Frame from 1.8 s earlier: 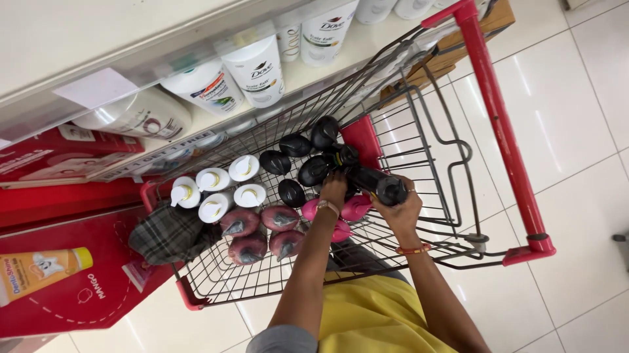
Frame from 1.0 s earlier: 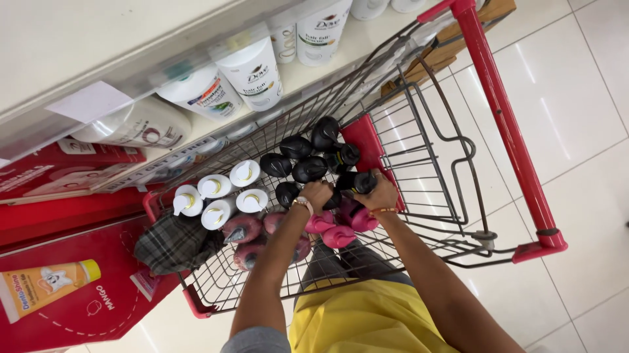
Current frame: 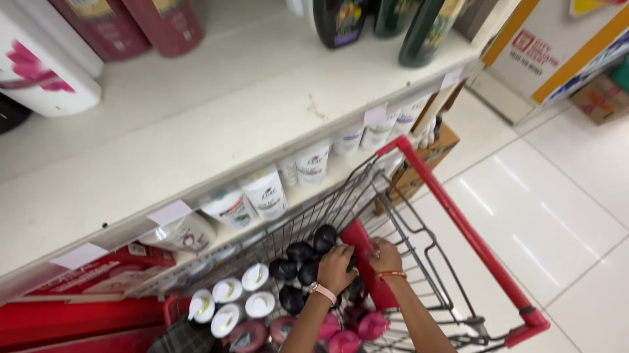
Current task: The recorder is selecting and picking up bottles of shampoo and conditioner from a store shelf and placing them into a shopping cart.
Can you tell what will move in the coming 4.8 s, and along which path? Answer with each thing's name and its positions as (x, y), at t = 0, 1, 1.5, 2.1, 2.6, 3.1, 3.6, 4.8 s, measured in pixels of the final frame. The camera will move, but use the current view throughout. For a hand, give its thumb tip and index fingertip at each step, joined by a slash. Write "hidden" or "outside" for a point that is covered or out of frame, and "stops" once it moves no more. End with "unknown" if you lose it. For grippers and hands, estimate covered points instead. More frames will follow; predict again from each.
black Nyle pump bottle: (341, 18) outside (350, 24) (423, 179) (400, 278) (385, 299) (368, 315) (383, 305)
left hand: (352, 275)/(350, 251) (343, 33)/(310, 17) (340, 45)/(315, 17) (402, 199)/(385, 142) (386, 302)/(375, 263) (356, 304)/(360, 279) (358, 283)/(360, 276) (347, 285)/(347, 281)
right hand: (369, 252)/(371, 240) (344, 35)/(362, 3) (345, 52)/(360, 22) (391, 176)/(397, 151) (400, 308)/(395, 265) (390, 316)/(396, 289) (378, 340)/(370, 305) (404, 295)/(391, 276)

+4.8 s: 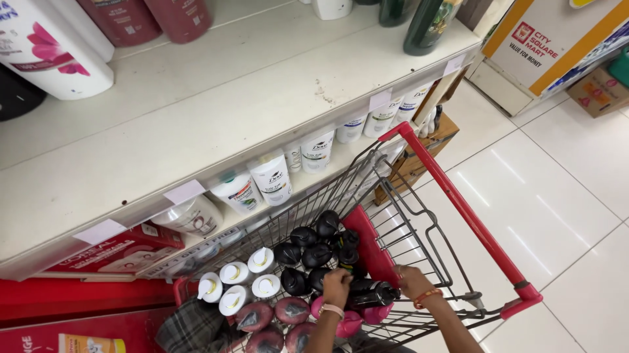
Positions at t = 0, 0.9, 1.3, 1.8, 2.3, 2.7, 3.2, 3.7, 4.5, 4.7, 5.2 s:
dark green bottle with gold pump: (430, 22) (430, 22) (430, 22) (445, 10) (440, 117) (408, 219) (380, 270) (394, 259) (389, 251) stops
left hand: (348, 277)/(348, 273) (426, 92)/(427, 77) (444, 46)/(420, 19) (439, 53)/(415, 26) (424, 144)/(413, 106) (399, 243)/(386, 210) (379, 285)/(371, 259) (395, 271)/(391, 249) (410, 167)/(417, 141) (415, 122)/(426, 94) (407, 32)/(398, 7)
right hand: (403, 286)/(391, 268) (432, 90)/(436, 80) (439, 46)/(461, 23) (431, 55)/(448, 23) (421, 147)/(429, 114) (402, 244)/(401, 214) (382, 286)/(379, 266) (402, 272)/(403, 249) (416, 170)/(417, 147) (422, 123)/(424, 99) (412, 32)/(419, 9)

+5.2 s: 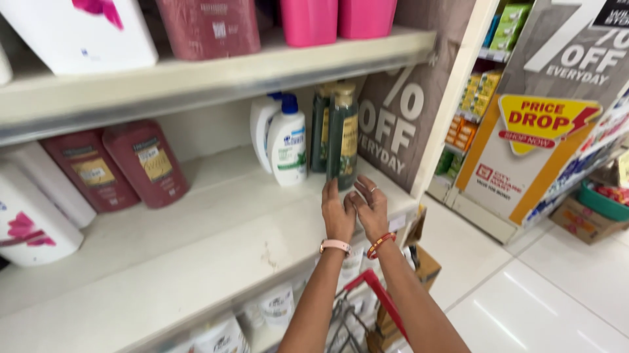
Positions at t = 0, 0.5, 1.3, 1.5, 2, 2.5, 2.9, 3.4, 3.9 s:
dark green bottle with gold pump: (342, 139) (342, 149) (373, 197) (373, 275) outside outside outside outside outside
left hand: (346, 197)/(336, 178) (355, 182)/(323, 175) (362, 240)/(333, 211) (359, 312)/(332, 270) outside outside outside outside (346, 306)/(350, 274)
right hand: (354, 195)/(359, 177) (370, 166)/(363, 161) (360, 230)/(367, 210) (359, 303)/(364, 274) outside outside outside outside (359, 301)/(353, 276)

